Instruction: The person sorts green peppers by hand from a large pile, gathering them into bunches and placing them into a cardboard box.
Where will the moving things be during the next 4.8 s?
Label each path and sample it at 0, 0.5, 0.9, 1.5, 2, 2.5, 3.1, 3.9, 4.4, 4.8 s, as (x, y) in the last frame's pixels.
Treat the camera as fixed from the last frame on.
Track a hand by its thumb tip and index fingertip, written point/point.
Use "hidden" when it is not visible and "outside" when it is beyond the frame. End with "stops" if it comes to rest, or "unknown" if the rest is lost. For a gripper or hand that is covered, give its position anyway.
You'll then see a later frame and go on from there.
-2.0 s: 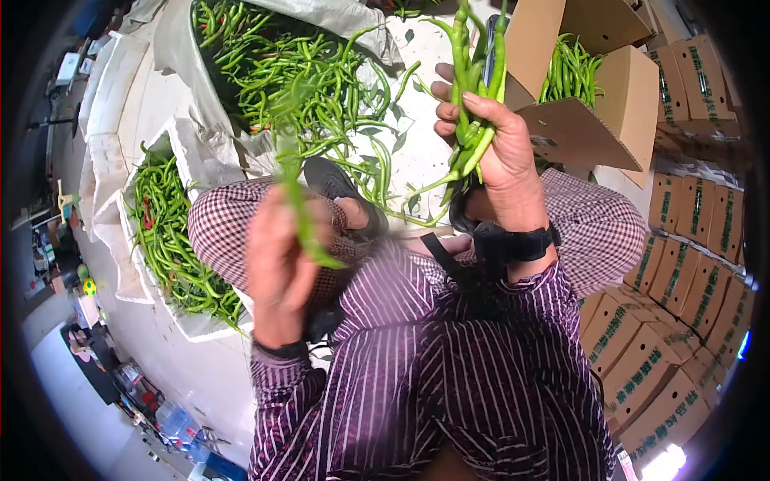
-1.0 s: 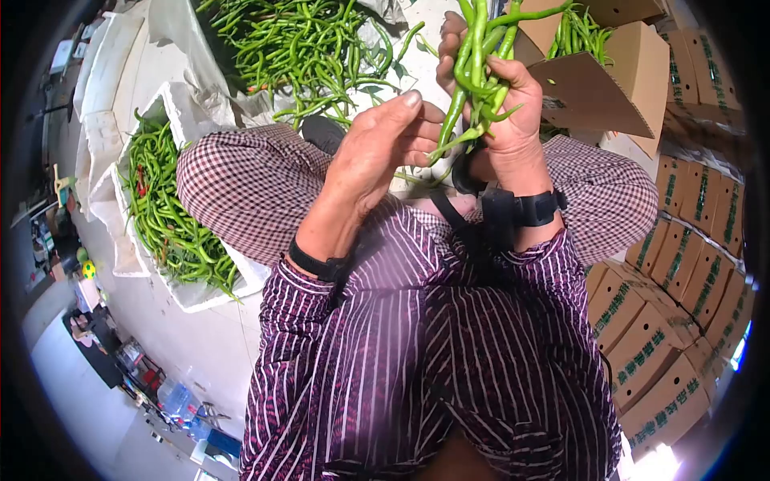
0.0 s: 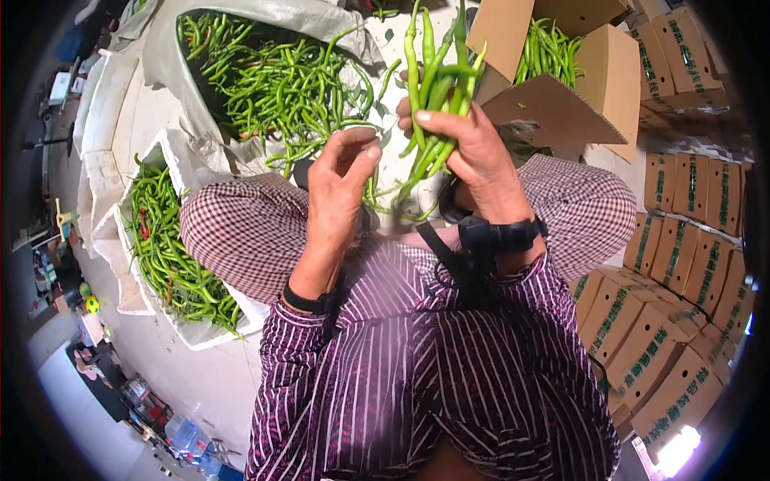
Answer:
bunch of green peppers: (438, 102) (418, 110) (651, 69) hidden hidden hidden hidden hidden hidden hidden
bunch of green peppers: hidden hidden hidden hidden hidden hidden (432, 119) (429, 118) (402, 136) (417, 125)
small bunch of green peppers: hidden hidden hidden hidden hidden hidden (352, 127) (349, 128) (344, 135) (377, 163)
left hand: (379, 150)/(374, 136) (401, 107)/(400, 87) (211, 142)/(237, 111) (308, 193)/(311, 182) (323, 176)/(322, 160) (334, 139)/(335, 124) (329, 148)/(328, 130) (349, 144)/(348, 134) (351, 146)/(351, 146) (371, 169)/(376, 159)
right hand: (423, 116)/(410, 86) (406, 141)/(391, 95) (650, 39)/(636, 28) (515, 51)/(502, 48) (362, 204)/(358, 199) (395, 151)/(403, 153) (424, 130)/(432, 130) (410, 129)/(425, 129) (392, 151)/(395, 154) (412, 127)/(405, 132)

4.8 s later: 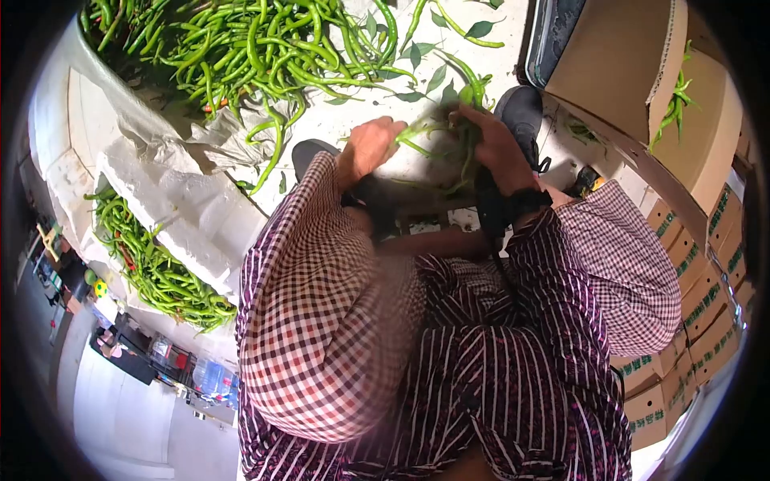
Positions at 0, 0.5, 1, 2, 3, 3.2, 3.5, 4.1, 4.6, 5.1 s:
bunch of green peppers: (470, 102) (482, 78) (610, 234) (549, 315) (530, 289) (500, 265) (477, 250) (468, 238) (449, 211) (448, 226)
small bunch of green peppers: (403, 136) (284, 79) hidden (414, 302) (450, 286) hidden hidden hidden hidden hidden
left hand: (394, 144)/(401, 130) (303, 111)/(305, 93) unknown
right hand: (464, 106)/(450, 106) (476, 92)/(444, 55) (605, 251)/(570, 190) (536, 334)/(521, 293) (519, 317)/(505, 266) (500, 304)/(483, 258) (493, 283)/(474, 245) (492, 281)/(490, 250) (517, 232)/(499, 184) (502, 235)/(475, 198)

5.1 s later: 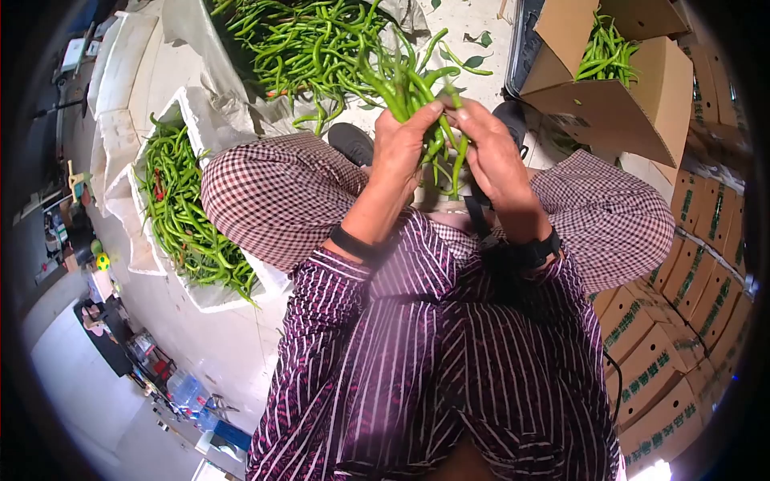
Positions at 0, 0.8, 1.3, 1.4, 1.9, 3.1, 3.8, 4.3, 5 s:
bunch of green peppers: (421, 106) (483, 116) (478, 120) (481, 118) (486, 119) (500, 119) (491, 118) (495, 118) (491, 142)
left hand: (436, 102)/(438, 98) (418, 122)/(417, 98) (444, 138)/(446, 126) (446, 141)/(449, 133) (438, 136)/(439, 131) (433, 159)/(442, 135) (414, 161)/(430, 129) (401, 153)/(403, 132) (376, 146)/(372, 130)
right hand: (457, 113)/(440, 99) (484, 95)/(457, 69) (487, 99)/(449, 62) (489, 104)/(451, 62) (500, 110)/(461, 73) (515, 102)/(483, 48) (495, 101)/(477, 62) (493, 95)/(481, 81) (488, 133)/(471, 98)

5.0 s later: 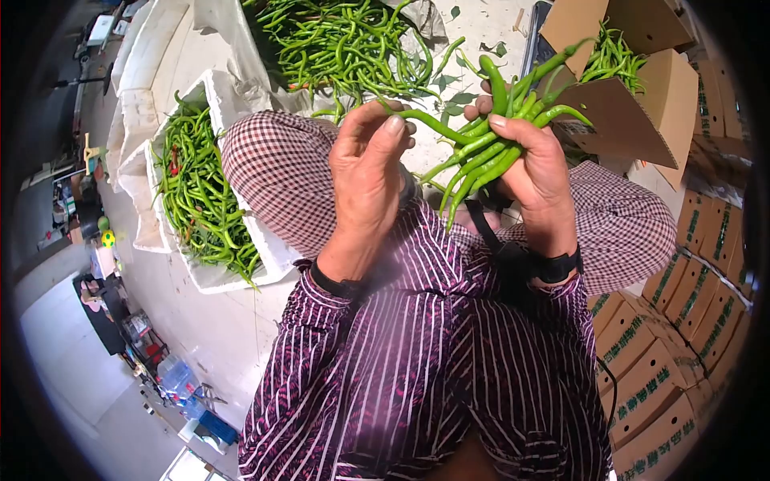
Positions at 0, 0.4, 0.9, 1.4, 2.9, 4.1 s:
bunch of green peppers: (500, 127) (518, 129) (544, 121) (638, 152) hidden hidden
left hand: (394, 121)/(391, 109) (434, 134)/(430, 129) (483, 157)/(482, 146) (392, 147)/(395, 132) (358, 60)/(342, 53) (395, 63)/(388, 58)
right hand: (498, 120)/(484, 90) (518, 112)/(505, 80) (540, 119)/(525, 77) (641, 135)/(623, 98) (402, 59)/(413, 58) (416, 41)/(416, 39)

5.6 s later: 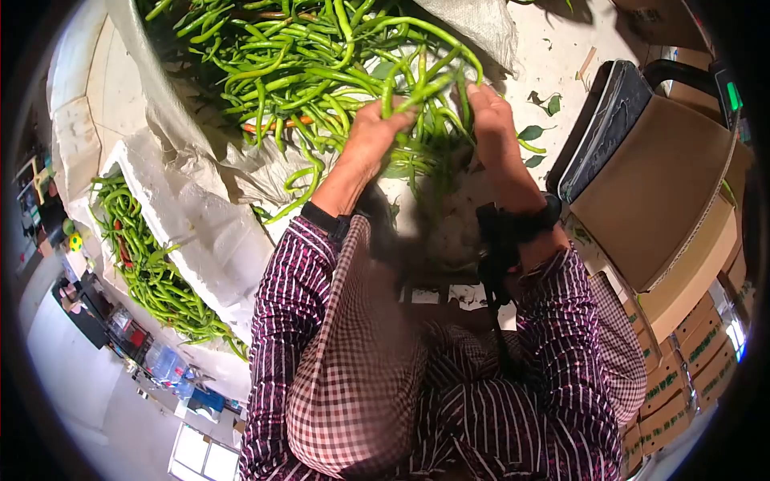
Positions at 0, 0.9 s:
left hand: (414, 115)/(413, 106) (431, 108)/(421, 97)
right hand: (471, 86)/(456, 89) (446, 99)/(456, 97)

